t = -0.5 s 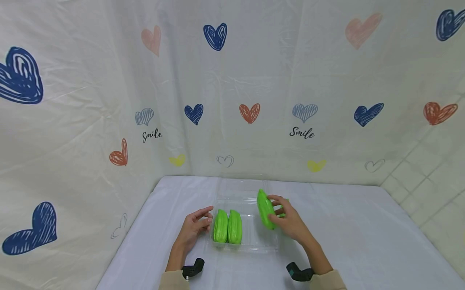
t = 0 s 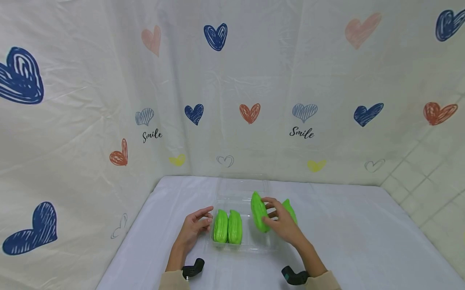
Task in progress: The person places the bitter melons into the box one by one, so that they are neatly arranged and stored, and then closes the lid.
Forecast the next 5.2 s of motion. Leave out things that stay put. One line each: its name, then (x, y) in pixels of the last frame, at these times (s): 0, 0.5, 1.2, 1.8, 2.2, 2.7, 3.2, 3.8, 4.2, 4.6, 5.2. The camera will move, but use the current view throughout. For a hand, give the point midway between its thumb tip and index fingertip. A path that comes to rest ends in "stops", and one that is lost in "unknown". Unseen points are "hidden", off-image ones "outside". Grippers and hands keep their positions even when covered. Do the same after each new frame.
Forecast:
green bitter melon: (259, 212) (251, 218) (247, 222) (246, 223) (249, 226) stops
right hand: (267, 209) (259, 215) (254, 219) (254, 220) (256, 223) (256, 227) (256, 224) (288, 204) (300, 205) (299, 210) (299, 213)

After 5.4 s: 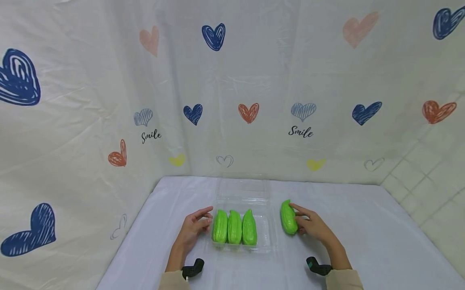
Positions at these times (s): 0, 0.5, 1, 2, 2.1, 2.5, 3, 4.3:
green bitter melon: (288, 217) (289, 217) (289, 217) (282, 211) (281, 210) (275, 211) (272, 212) (265, 214)
right hand: (298, 212) (297, 213) (295, 213) (290, 208) (289, 208) (284, 208) (281, 209) (274, 211)

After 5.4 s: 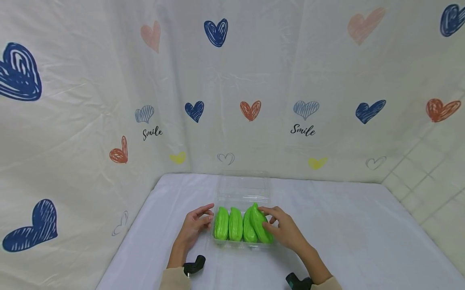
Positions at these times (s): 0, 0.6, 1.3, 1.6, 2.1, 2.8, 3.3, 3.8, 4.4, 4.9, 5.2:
clear plastic box with hinged lid: (243, 219) (243, 219) (243, 219) (243, 219) (244, 218) (244, 216) (244, 217) (246, 215) (248, 212) stops
left hand: (219, 212) (219, 212) (219, 212) (216, 207) (221, 196) (223, 193) (223, 196) (224, 195) (225, 188) (222, 183) (221, 182)
right hand: (267, 217) (269, 221) (271, 219) (281, 206) (278, 196) (278, 196) (279, 198) (281, 194) (284, 191) (287, 187) (288, 185)

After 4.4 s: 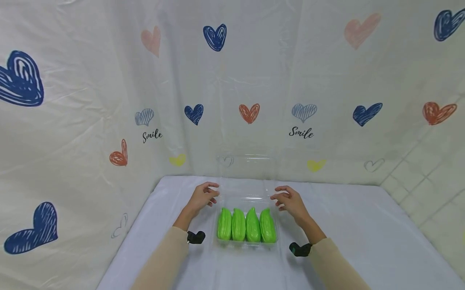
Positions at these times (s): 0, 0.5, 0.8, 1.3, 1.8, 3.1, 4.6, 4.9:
left hand: (224, 190) (221, 185) (220, 184) (221, 187) (221, 194) (221, 226) (222, 238) (223, 236)
right hand: (282, 193) (286, 189) (287, 187) (287, 188) (289, 196) (290, 229) (291, 247) (290, 245)

